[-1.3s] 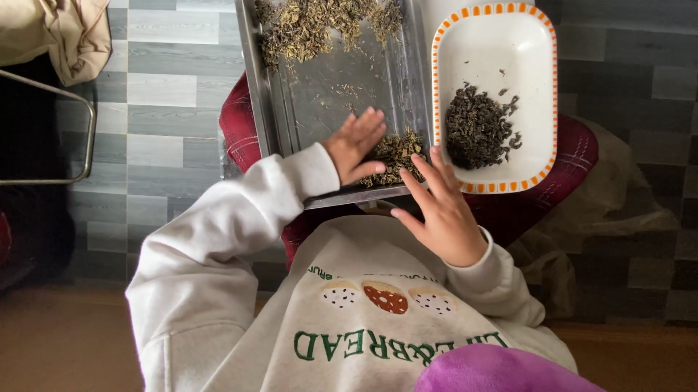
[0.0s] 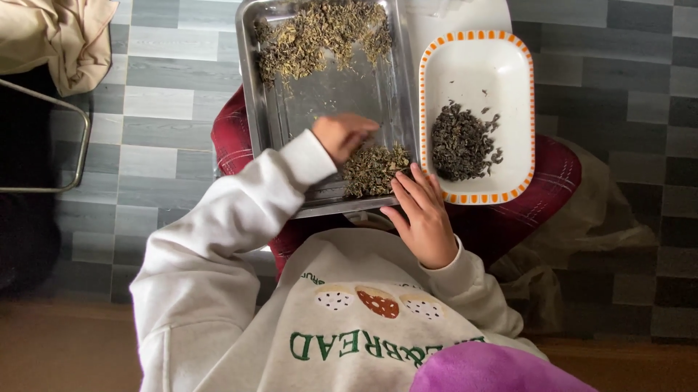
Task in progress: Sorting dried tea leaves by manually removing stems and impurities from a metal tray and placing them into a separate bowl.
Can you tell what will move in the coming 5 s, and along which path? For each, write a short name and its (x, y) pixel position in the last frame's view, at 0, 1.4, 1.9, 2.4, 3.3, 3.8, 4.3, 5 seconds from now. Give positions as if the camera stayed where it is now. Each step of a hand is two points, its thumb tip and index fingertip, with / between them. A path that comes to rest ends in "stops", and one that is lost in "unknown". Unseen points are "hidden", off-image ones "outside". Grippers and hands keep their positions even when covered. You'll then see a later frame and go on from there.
small clump of dried tea leaves: hidden hidden hidden hidden (324, 10) (338, 50) (342, 105) (349, 115)
left hand: (368, 137)/(375, 131) (242, 72)/(247, 64) (233, 74)/(243, 70) (234, 82)/(243, 75) (216, 136)/(222, 123) (216, 138)/(223, 124) (259, 117)/(258, 105) (343, 107)/(346, 103)
right hand: (379, 209)/(391, 183) (369, 73)/(381, 80) (413, 99)/(410, 99) (423, 101)/(416, 94) (317, 14)/(312, 3) (341, 62)/(336, 51) (349, 92)/(346, 90) (359, 120)/(359, 110)

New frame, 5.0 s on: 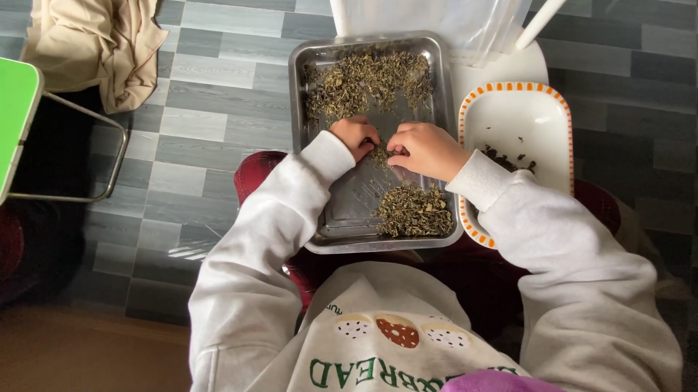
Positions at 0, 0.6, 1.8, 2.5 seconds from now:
right hand: (393, 161)/(393, 151) (394, 147)/(391, 146) (461, 151)/(458, 155) (399, 138)/(402, 136)

